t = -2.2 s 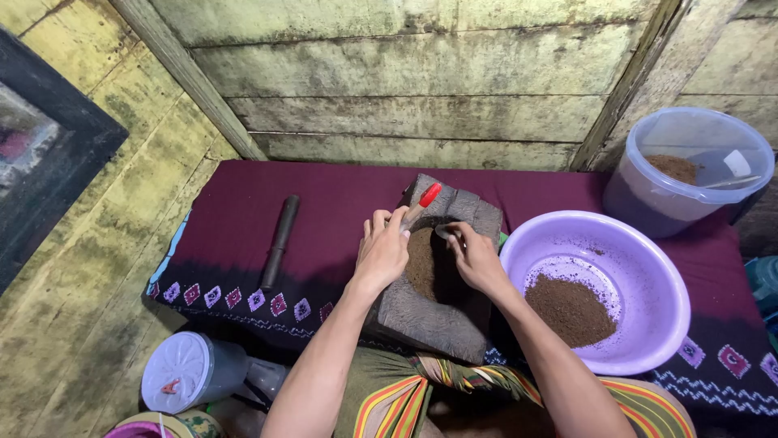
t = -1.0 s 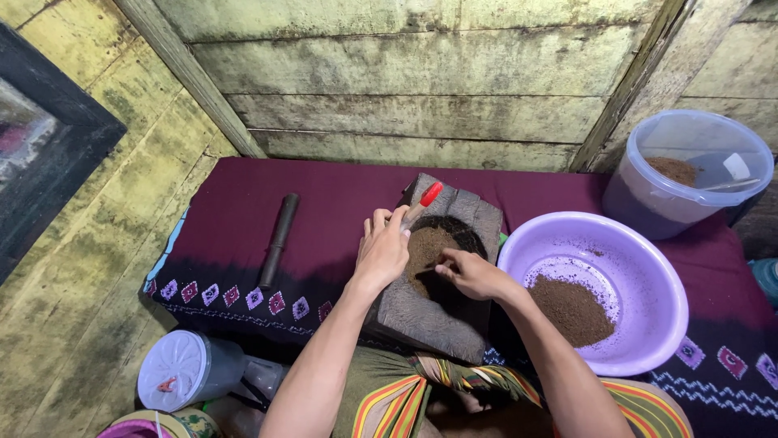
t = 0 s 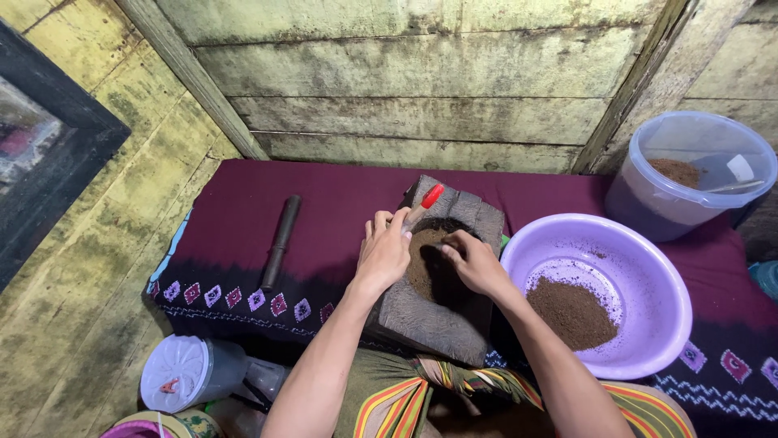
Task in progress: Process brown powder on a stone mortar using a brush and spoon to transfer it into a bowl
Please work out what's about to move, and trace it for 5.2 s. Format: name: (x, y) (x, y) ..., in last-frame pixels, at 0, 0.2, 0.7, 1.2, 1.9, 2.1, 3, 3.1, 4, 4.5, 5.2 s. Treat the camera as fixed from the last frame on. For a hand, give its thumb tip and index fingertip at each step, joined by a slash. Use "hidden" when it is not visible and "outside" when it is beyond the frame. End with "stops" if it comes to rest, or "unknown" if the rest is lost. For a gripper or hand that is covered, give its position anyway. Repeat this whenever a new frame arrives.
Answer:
right hand: (445, 250)/(444, 244) (440, 250)/(440, 247) (444, 247)/(441, 243) (436, 260)/(442, 262) (448, 246)/(447, 242) (445, 243)/(443, 238) (451, 246)/(450, 239) (444, 248)/(443, 244) (448, 245)/(444, 239) (450, 251)/(446, 243) (445, 255)/(444, 246)

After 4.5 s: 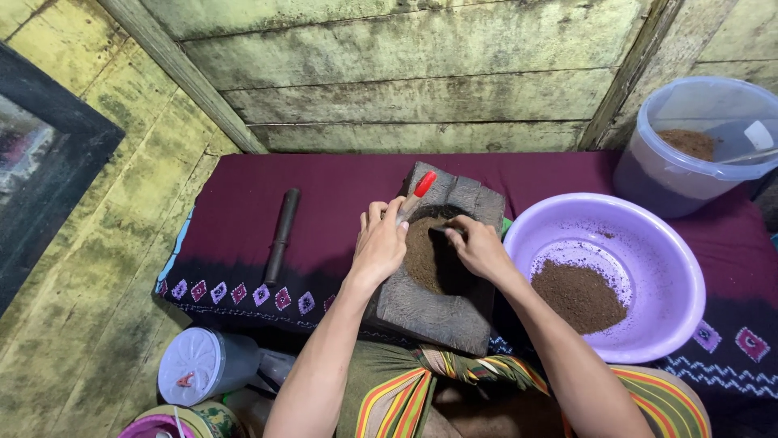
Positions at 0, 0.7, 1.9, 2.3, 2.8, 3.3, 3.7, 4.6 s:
metal spoon: (444, 229) (442, 236) (449, 250) (444, 254) (454, 245) (451, 240) (450, 230) (450, 248)
right hand: (449, 237)/(446, 228) (444, 241)/(443, 232) (454, 249)/(452, 244) (449, 253)/(444, 245) (457, 247)/(455, 241) (453, 244)/(453, 238) (451, 238)/(452, 231) (454, 248)/(451, 242)

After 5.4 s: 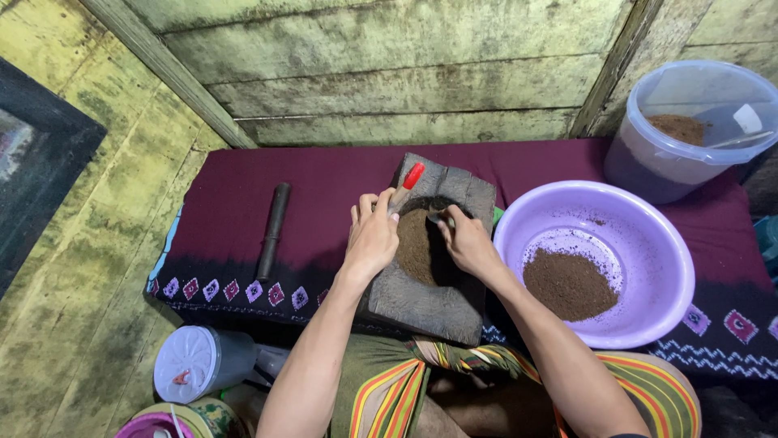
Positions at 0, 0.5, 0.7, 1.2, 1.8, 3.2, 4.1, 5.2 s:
metal spoon: (439, 219) (445, 210) (444, 213) (444, 215) (443, 219) (442, 223) (416, 251) (419, 223)
right hand: (441, 227)/(440, 219) (448, 217)/(445, 212) (448, 218)/(444, 218) (448, 219)/(445, 220) (447, 224)/(447, 223) (443, 229)/(445, 230) (413, 254)/(413, 250) (419, 232)/(421, 226)

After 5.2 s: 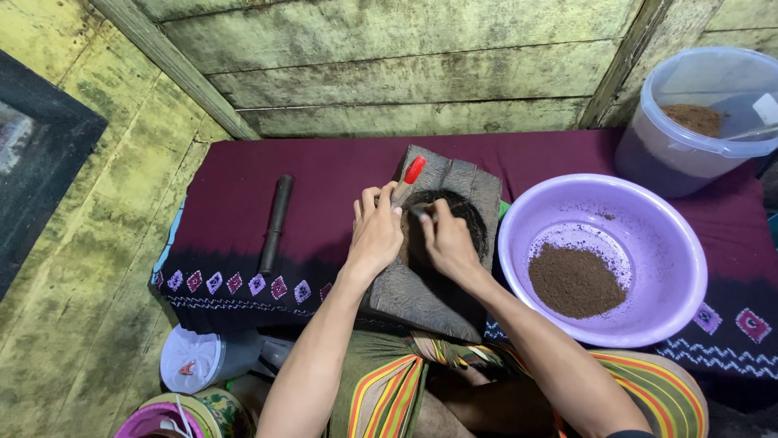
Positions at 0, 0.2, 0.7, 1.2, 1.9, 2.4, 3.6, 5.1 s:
metal spoon: (422, 211) (413, 230) (414, 229) (411, 225) (410, 223) (409, 225) (420, 222) (424, 213)
right hand: (422, 220)/(424, 214) (410, 239)/(417, 230) (412, 239)/(413, 228) (415, 234)/(418, 222) (404, 231)/(410, 221) (409, 235)/(412, 224) (412, 232)/(416, 217) (420, 219)/(427, 218)

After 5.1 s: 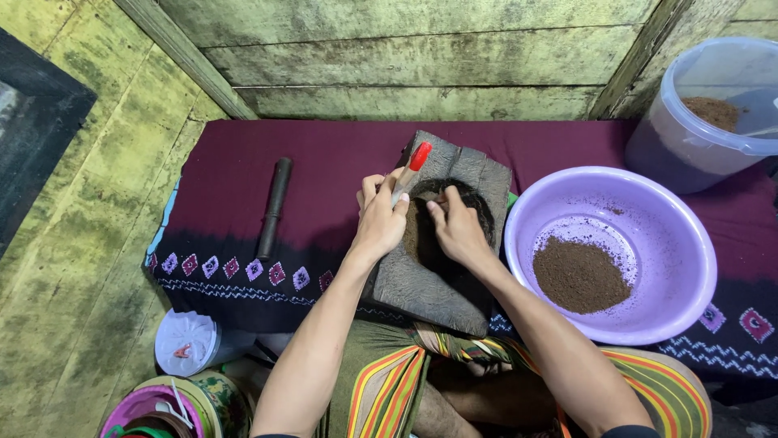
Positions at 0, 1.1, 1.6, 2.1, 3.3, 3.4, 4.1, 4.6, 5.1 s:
metal spoon: (432, 200) (438, 198) (431, 213) (423, 224) (425, 218) (432, 205) (442, 211) (433, 216) (439, 202)
right hand: (427, 206)/(434, 205) (445, 197)/(448, 200) (427, 216)/(433, 217) (417, 225)/(423, 225) (424, 220)/(429, 218) (430, 205)/(437, 206) (446, 210)/(455, 211) (449, 219)/(437, 205) (454, 218)/(456, 194)

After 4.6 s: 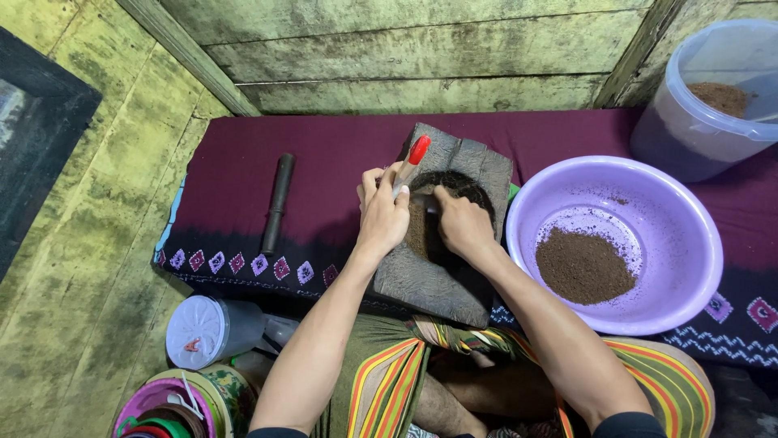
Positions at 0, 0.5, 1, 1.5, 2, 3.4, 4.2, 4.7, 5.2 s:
wooden brush with red tip: (405, 174) (405, 174) (409, 175) (409, 175) (413, 175) (372, 172) (484, 212) (492, 192) (401, 179)
metal spoon: (433, 209) (439, 195) (429, 234) (426, 229) (448, 188) (455, 238) (589, 219) (650, 234) (485, 197)
left hand: (407, 188)/(404, 168) (408, 189)/(406, 167) (410, 190)/(409, 167) (411, 189)/(409, 168) (415, 189)/(413, 167) (381, 178)/(388, 165) (467, 238)/(470, 220) (488, 214)/(491, 199) (414, 191)/(401, 174)
right hand: (449, 212)/(438, 197) (454, 211)/(456, 187) (446, 229)/(434, 225) (445, 227)/(430, 222) (472, 197)/(462, 188) (463, 245)/(465, 240) (585, 227)/(593, 220) (649, 229)/(651, 209) (477, 194)/(483, 193)

